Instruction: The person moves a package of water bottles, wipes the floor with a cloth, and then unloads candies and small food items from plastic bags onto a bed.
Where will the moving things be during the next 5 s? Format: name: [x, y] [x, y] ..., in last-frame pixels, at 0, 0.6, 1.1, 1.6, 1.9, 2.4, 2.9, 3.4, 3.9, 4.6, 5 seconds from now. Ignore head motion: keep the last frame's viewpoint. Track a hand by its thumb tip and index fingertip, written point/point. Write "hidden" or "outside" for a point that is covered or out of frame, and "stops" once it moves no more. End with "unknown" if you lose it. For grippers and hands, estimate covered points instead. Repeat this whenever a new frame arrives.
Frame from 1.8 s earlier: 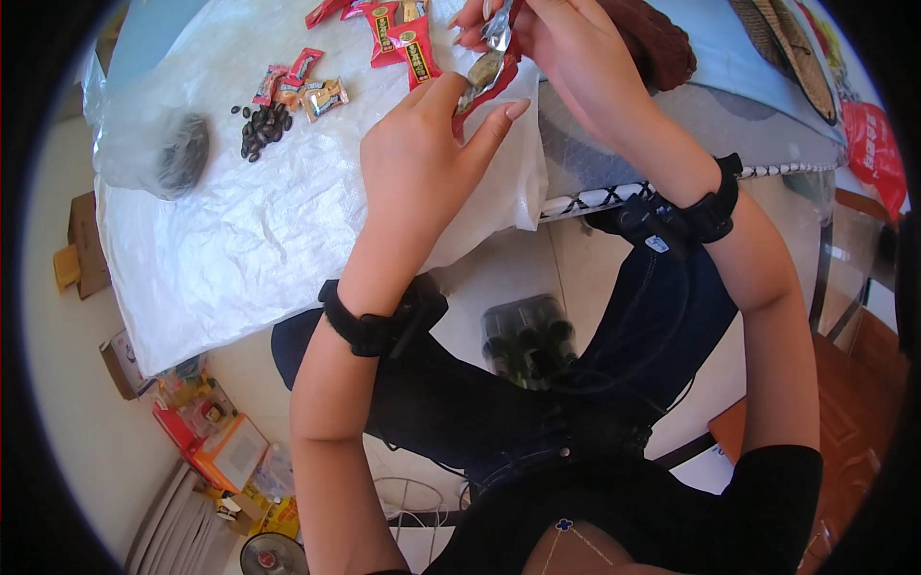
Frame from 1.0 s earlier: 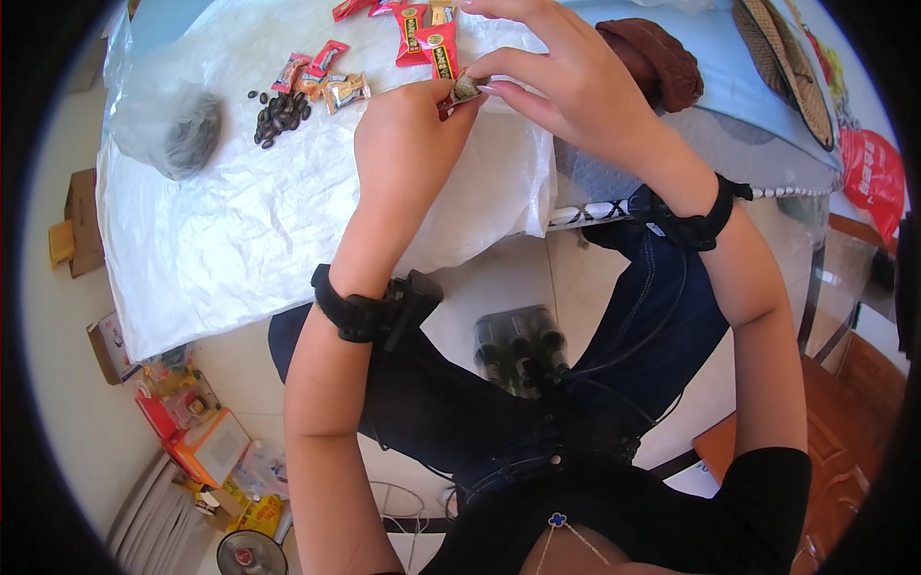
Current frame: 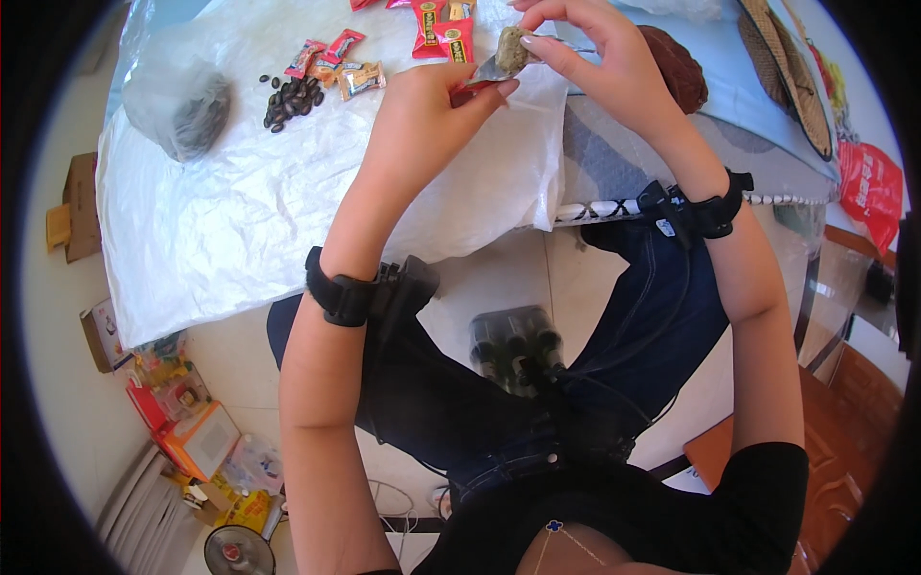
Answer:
red foil snack wrapper: [475, 83] [476, 92] [512, 87] [498, 104] [492, 117] [525, 115] [523, 116] [516, 107] [513, 102] [502, 92] [481, 77]
greenish-beige snack bar: [511, 50] [511, 65] [534, 42] [548, 110] [621, 93] [679, 468] [686, 475] [606, 178] [591, 160] [587, 193] [563, 186]
left hand: [506, 90]/[486, 101] [519, 93]/[482, 98] [525, 94]/[501, 110] [511, 116]/[475, 135] [506, 123]/[477, 138] [517, 128]/[480, 138] [513, 129]/[478, 141] [508, 124]/[475, 139] [509, 118]/[470, 133] [487, 108]/[458, 99] [469, 100]/[452, 84]
right hand: [538, 50]/[536, 30] [536, 60]/[527, 43] [552, 41]/[532, 36] [576, 103]/[571, 84] [650, 59]/[568, 91] [709, 479]/[626, 484] [733, 469]/[638, 487] [666, 174]/[570, 213] [656, 133]/[553, 172] [630, 181]/[547, 170] [634, 164]/[542, 178]

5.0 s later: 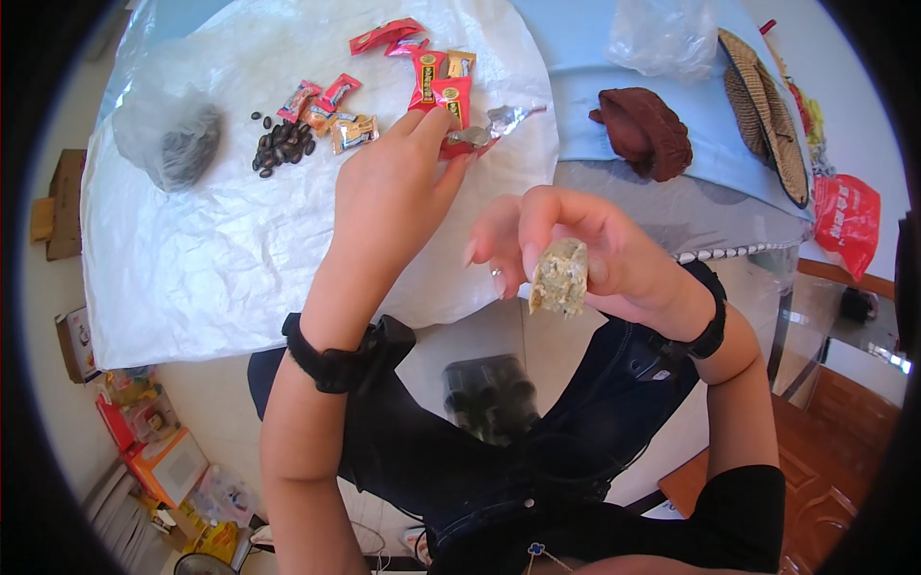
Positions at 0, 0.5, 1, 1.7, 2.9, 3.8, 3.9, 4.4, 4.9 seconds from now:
red foil snack wrapper: [475, 137] [447, 101] [404, 88] [413, 87] [412, 88] [388, 77] [355, 65] [276, 75] [318, 65]
greenish-beige snack bar: [560, 277] [546, 264] [521, 223] [539, 214] [528, 222] [503, 153] [499, 145] [494, 140] [494, 139]
left hand: [461, 159]/[446, 141] [438, 118]/[433, 104] [374, 76]/[366, 58] [382, 80]/[395, 78] [388, 116]/[420, 63] [388, 97]/[378, 83] [362, 82]/[348, 64] [279, 86]/[269, 73] [300, 85]/[291, 50]
right hand: [631, 266]/[537, 262] [584, 255]/[522, 241] [563, 210]/[509, 220] [585, 181]/[518, 222] [574, 199]/[513, 234] [528, 155]/[494, 150] [529, 142]/[499, 138] [516, 133]/[491, 133] [514, 133]/[490, 136]

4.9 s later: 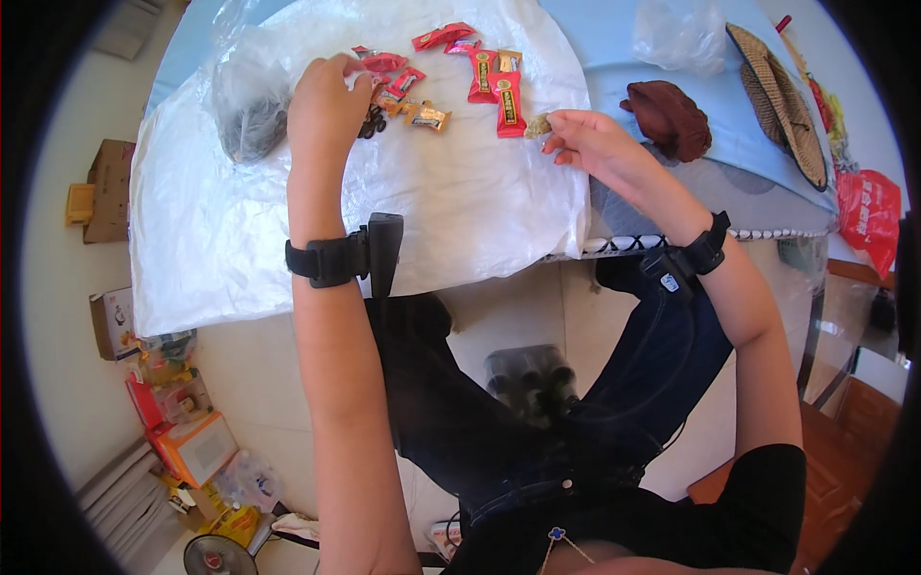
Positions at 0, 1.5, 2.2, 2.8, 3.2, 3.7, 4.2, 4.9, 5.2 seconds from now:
red foil snack wrapper: [378, 62] [388, 34] stops
greenish-beige snack bar: [538, 126] [533, 128] [532, 127] [532, 129] [531, 129] [540, 128] [660, 373] hidden hidden
left hand: [364, 78]/[354, 47] [388, 100]/[355, 100] [322, 96]/[312, 116] [328, 80]/[311, 119] [333, 98]/[317, 120] [335, 99]/[320, 120] [346, 77]/[331, 63] unknown
right hand: [555, 120]/[535, 125] [549, 122]/[531, 127] [550, 121]/[532, 125] [551, 122]/[533, 127] [551, 127]/[530, 127] [556, 123]/[534, 128] [693, 357]/[614, 350] [715, 432]/[659, 443] [599, 149]/[575, 140]

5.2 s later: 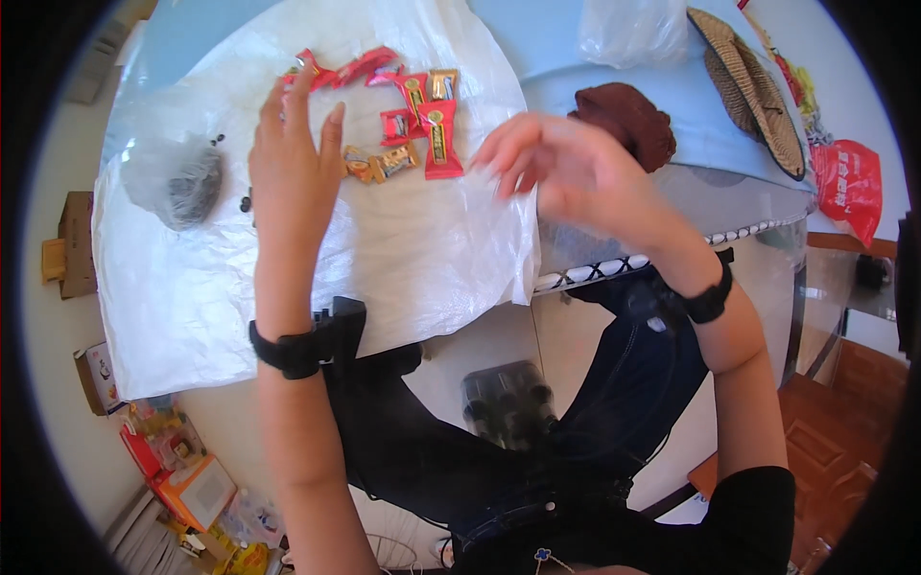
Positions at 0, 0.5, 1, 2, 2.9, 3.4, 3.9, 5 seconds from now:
left hand: [337, 110]/[310, 66] [351, 125]/[330, 70] [478, 174]/[524, 109] [294, 174]/[286, 164] [426, 160]/[428, 144] [471, 181]/[483, 163] [459, 173]/[469, 139] [480, 179]/[475, 162]
right hand: [534, 194]/[508, 181] [606, 108]/[637, 68] [536, 116]/[480, 118] [604, 75]/[597, 52] [495, 192]/[495, 162] [481, 196]/[488, 175] [493, 153]/[485, 171] [494, 148]/[473, 173]

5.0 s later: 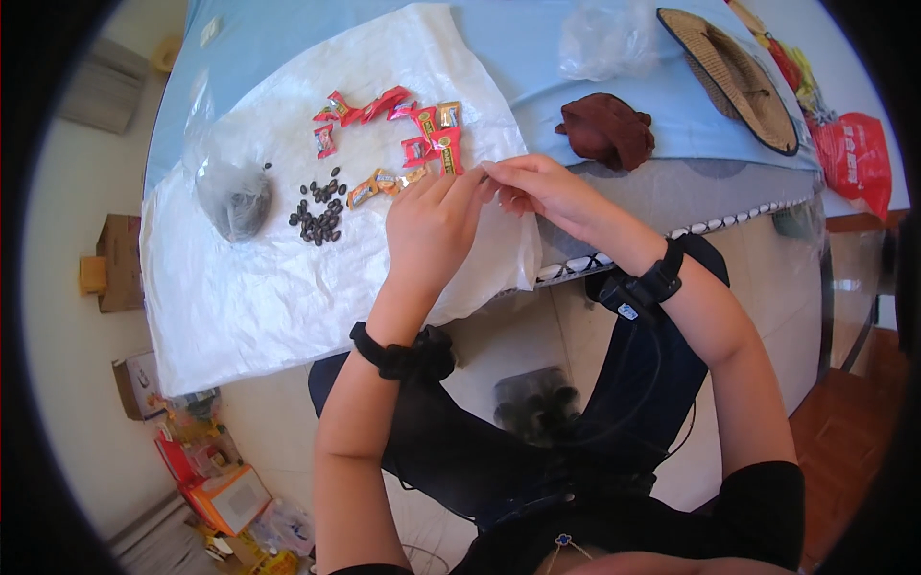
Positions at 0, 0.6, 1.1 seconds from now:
left hand: [482, 190]/[476, 177] [465, 188]/[467, 170] [391, 171]/[385, 165]

